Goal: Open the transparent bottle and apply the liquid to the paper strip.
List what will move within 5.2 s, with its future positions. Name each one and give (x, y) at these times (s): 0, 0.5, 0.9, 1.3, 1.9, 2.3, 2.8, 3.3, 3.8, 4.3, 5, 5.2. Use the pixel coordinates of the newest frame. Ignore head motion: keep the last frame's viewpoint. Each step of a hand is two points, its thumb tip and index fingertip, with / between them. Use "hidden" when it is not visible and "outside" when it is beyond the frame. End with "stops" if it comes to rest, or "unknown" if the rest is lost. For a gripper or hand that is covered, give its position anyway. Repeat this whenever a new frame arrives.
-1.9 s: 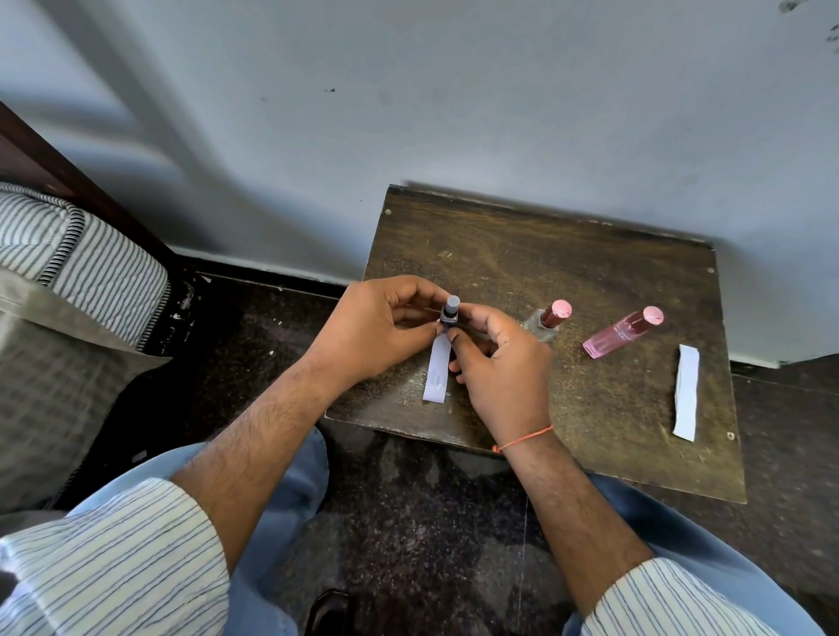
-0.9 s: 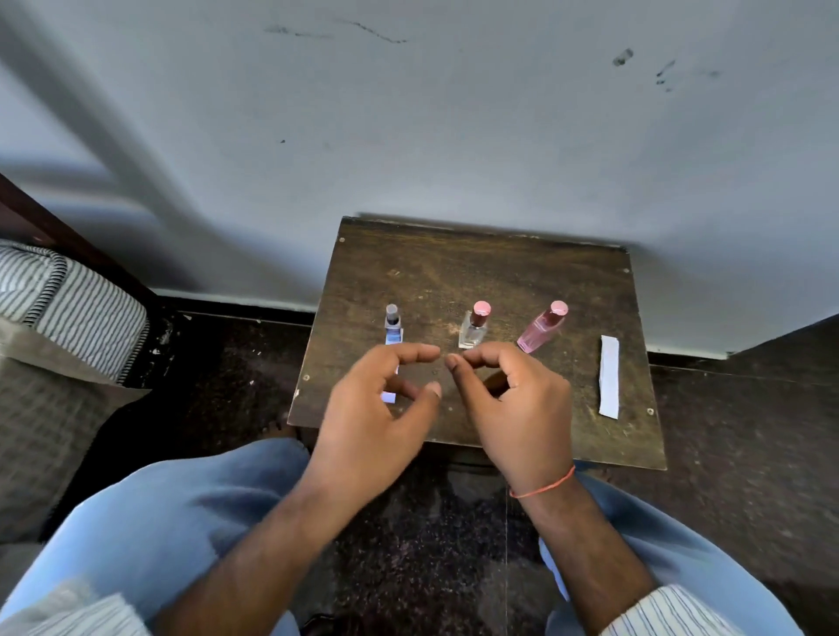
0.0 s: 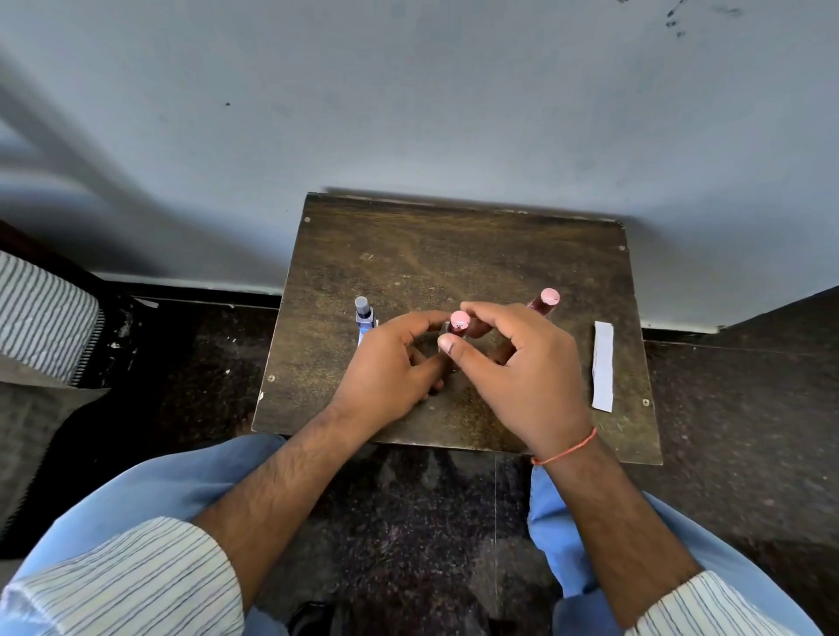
clear glass spray bottle: (448, 346) (451, 352) (447, 356) (433, 366) (415, 357) (414, 355) (438, 343) (460, 340) stops
pink cap of the clear bottle: (459, 321) (476, 313) (482, 291) (467, 283) (441, 292) stops
stack of white paper strips: (603, 366) (603, 366) (603, 366) (603, 366) (603, 366) (603, 366) (603, 366) (603, 366) (597, 359) (596, 351) (447, 423) (443, 426)
left hand: (443, 355)/(464, 321) (454, 365)/(460, 335) (452, 371)/(454, 339) (435, 382)/(436, 343) (422, 375)/(432, 330) (420, 374)/(429, 326) (440, 362)/(444, 324) (462, 356)/(467, 324) (464, 361)/(468, 318) (446, 372)/(435, 301) (441, 398)/(498, 420) (431, 381)/(486, 421)
right hand: (452, 336)/(468, 307) (463, 319)/(469, 307) (488, 305)/(501, 294) (464, 297)/(464, 275) (436, 304)/(441, 295) (440, 299)/(452, 288) (476, 352)/(484, 336) (588, 365)/(618, 367) (587, 365)/(602, 359) (599, 367)/(600, 360) (453, 468)/(451, 449) (461, 487)/(449, 431)

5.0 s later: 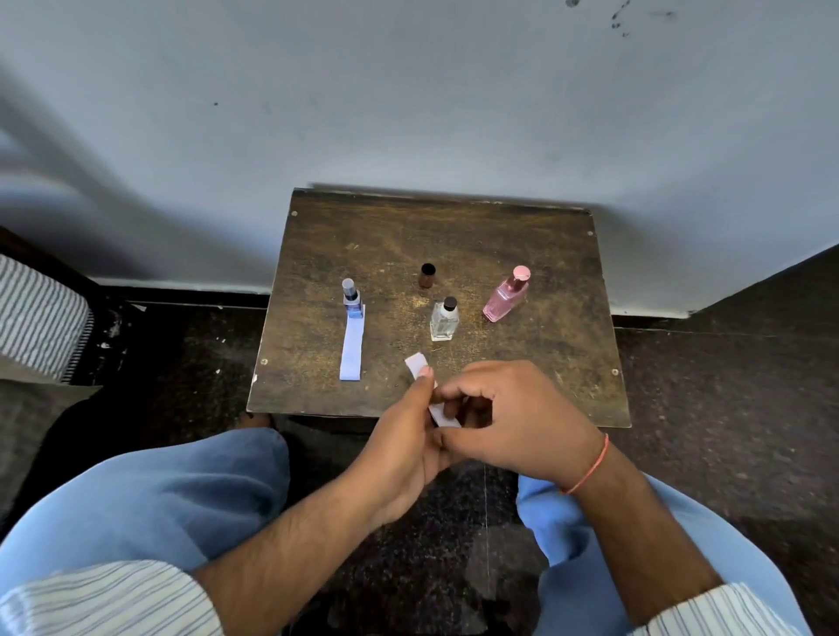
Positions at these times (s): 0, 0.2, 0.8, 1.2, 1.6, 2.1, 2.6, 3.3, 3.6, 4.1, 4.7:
stack of white paper strips: (431, 392) (427, 395) (424, 382) (421, 379) (422, 380) (434, 401) (470, 397) (468, 414) (516, 390) (568, 350) (568, 351)
white paper strip: hidden hidden hidden hidden hidden (446, 374) (507, 354) (588, 295) (590, 291) (607, 270) (622, 263)
left hand: (425, 370)/(478, 389) (415, 356)/(468, 391) (409, 335)/(460, 389) (408, 336)/(455, 388) (413, 338)/(446, 402) (430, 345)/(454, 413) (479, 396)/(488, 455) (481, 399)/(506, 421) (528, 376)/(545, 397) (582, 348)/(561, 328) (575, 399)/(565, 402)
right hand: (437, 431)/(435, 414) (445, 446)/(432, 397) (440, 435)/(424, 387) (437, 421)/(425, 388) (443, 392)/(437, 388) (467, 368)/(459, 360) (545, 321)/(540, 314) (629, 291)/(632, 277) (623, 290)/(639, 265) (640, 283)/(644, 273) (657, 287)/(679, 279)

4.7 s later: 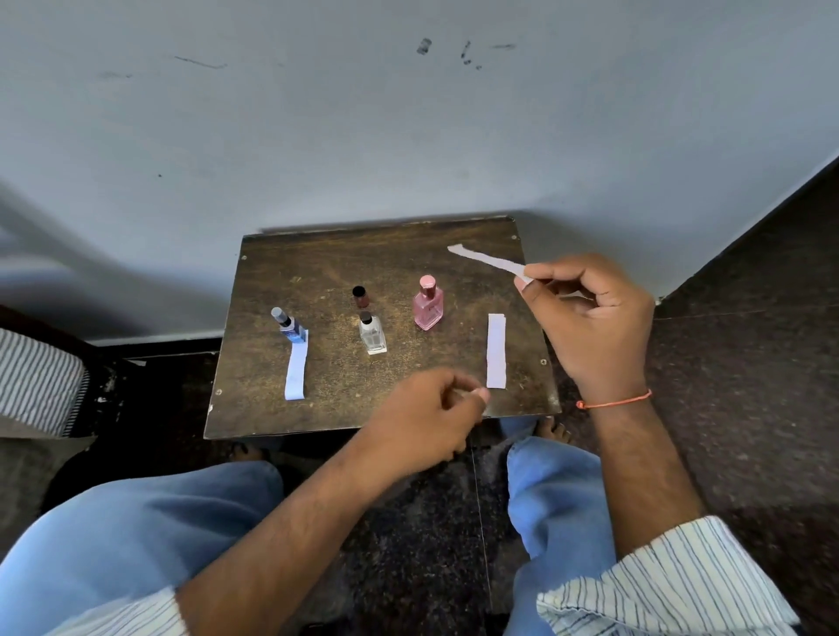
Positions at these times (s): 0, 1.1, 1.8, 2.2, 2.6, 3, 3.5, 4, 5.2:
clear glass spray bottle: (372, 334) (372, 334) (372, 338) (381, 329) (383, 334) (380, 344) (378, 348) (369, 359) hidden
white paper strip: (490, 261) (308, 362) (333, 377) (335, 374) (333, 372) (335, 372) (341, 369) (347, 377) (349, 377)
left hand: (482, 389)/(480, 394) (312, 347)/(331, 345) (329, 380)/(353, 364) (329, 371)/(353, 365) (329, 368)/(353, 365) (331, 365)/(353, 364) (330, 359)/(352, 369) (339, 358)/(360, 369) (340, 360)/(362, 371)
right hand: (526, 277)/(535, 268) (363, 354)/(374, 290) (366, 347)/(370, 315) (370, 325)/(371, 317) (380, 324)/(358, 326) (389, 291)/(356, 342) (362, 295)/(359, 343) (353, 320)/(387, 369) (358, 322)/(363, 364)

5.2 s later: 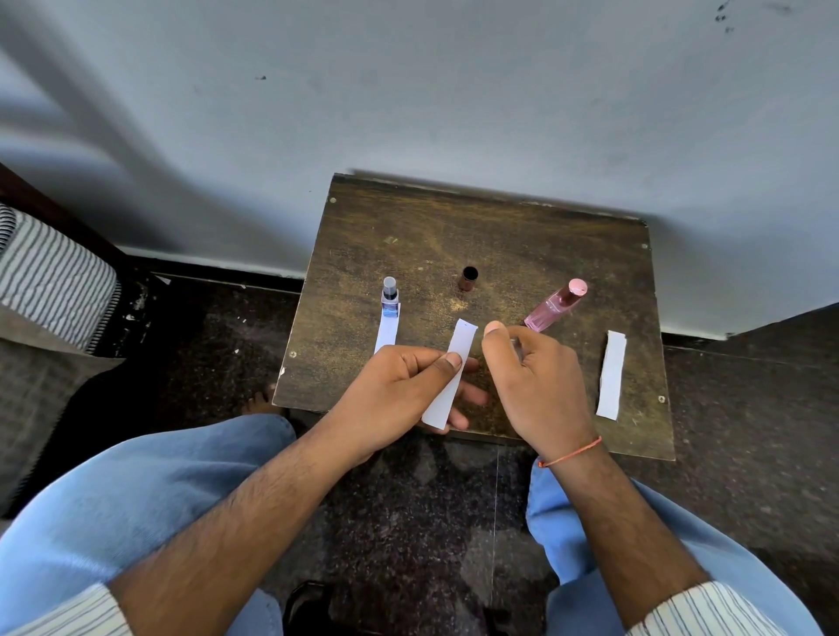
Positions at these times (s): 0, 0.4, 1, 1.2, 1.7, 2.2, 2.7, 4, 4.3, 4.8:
clear glass spray bottle: hidden hidden hidden (505, 351) (520, 353) (510, 348) (498, 346) (477, 309) (470, 311) (465, 313)
white paper strip: (450, 372) (451, 373) (454, 373) (453, 363) (464, 350) (453, 369) stops
left hand: (453, 355)/(472, 372) (454, 356)/(475, 368) (457, 354)/(476, 370) (454, 343)/(477, 353) (455, 339)/(479, 341) (437, 339)/(415, 379) (450, 362)/(460, 327) (456, 373)/(461, 330) stops
right hand: (495, 320)/(490, 370) (503, 317)/(501, 366) (509, 309)/(508, 363) (509, 303)/(507, 359) (471, 350)/(476, 367) (469, 349)/(472, 361) (469, 349)/(488, 379) (479, 323)/(488, 285) (475, 321)/(483, 286) (476, 322)/(479, 286)

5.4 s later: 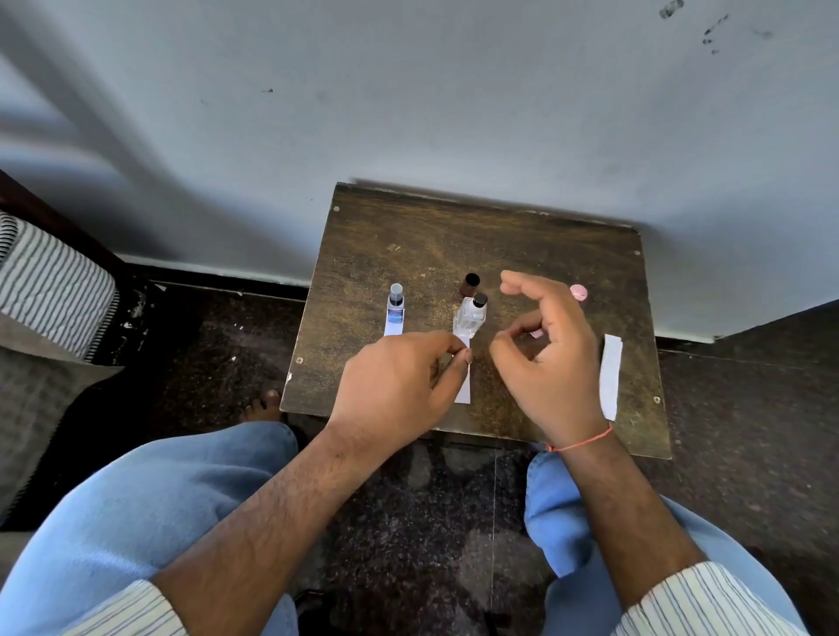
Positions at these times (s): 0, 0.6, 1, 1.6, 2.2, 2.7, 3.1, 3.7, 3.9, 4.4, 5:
pink cap of the clear bottle: (469, 285) (469, 285) (473, 280) (496, 333) (512, 307) (504, 287) (491, 297) (482, 299) stops
left hand: (466, 350)/(456, 358) (467, 345)/(458, 356) (465, 343)/(459, 353) (464, 331)/(477, 344) (452, 321)/(464, 319) (478, 341)/(456, 280) (478, 335)/(471, 282) (469, 326)/(475, 285) (470, 323)/(477, 286) (465, 329)/(468, 268) (512, 342)/(501, 319)
right hand: (504, 336)/(506, 282) (487, 276)/(462, 252) (470, 288)/(454, 276) (500, 349)/(493, 329) (509, 319)/(511, 282) (498, 299)/(505, 273) (491, 303)/(485, 279) (487, 308)/(483, 281) (489, 307)/(484, 283) (482, 309)/(488, 272) (555, 294)/(571, 261)

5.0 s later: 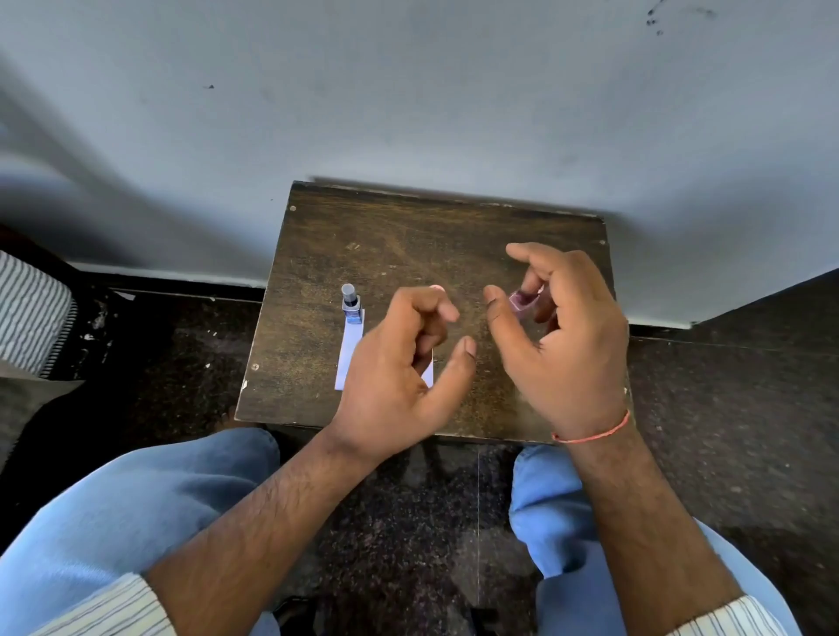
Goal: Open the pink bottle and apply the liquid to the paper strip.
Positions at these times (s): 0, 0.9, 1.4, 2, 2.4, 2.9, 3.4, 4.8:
pink glass spray bottle: (523, 300) (509, 317) (498, 337) (490, 366) (493, 376) (489, 370) (476, 364) (480, 372)
pink cap of the pink bottle: (531, 290) (529, 295) (526, 304) (497, 318) (500, 319) (515, 291) (506, 284) (438, 266)
left hand: (462, 339)/(447, 316) (485, 370)/(479, 336) (494, 376)/(476, 321) (492, 377)/(498, 360) (493, 385)/(500, 371) (491, 382)/(495, 359) (478, 381)/(482, 348) (483, 386)/(490, 354)
right hand: (504, 287)/(519, 252) (513, 326)/(514, 287) (506, 338)/(504, 303) (500, 323)/(493, 315) (502, 316)/(491, 314) (521, 294)/(505, 285) (506, 292)/(511, 278) (456, 280)/(452, 243)

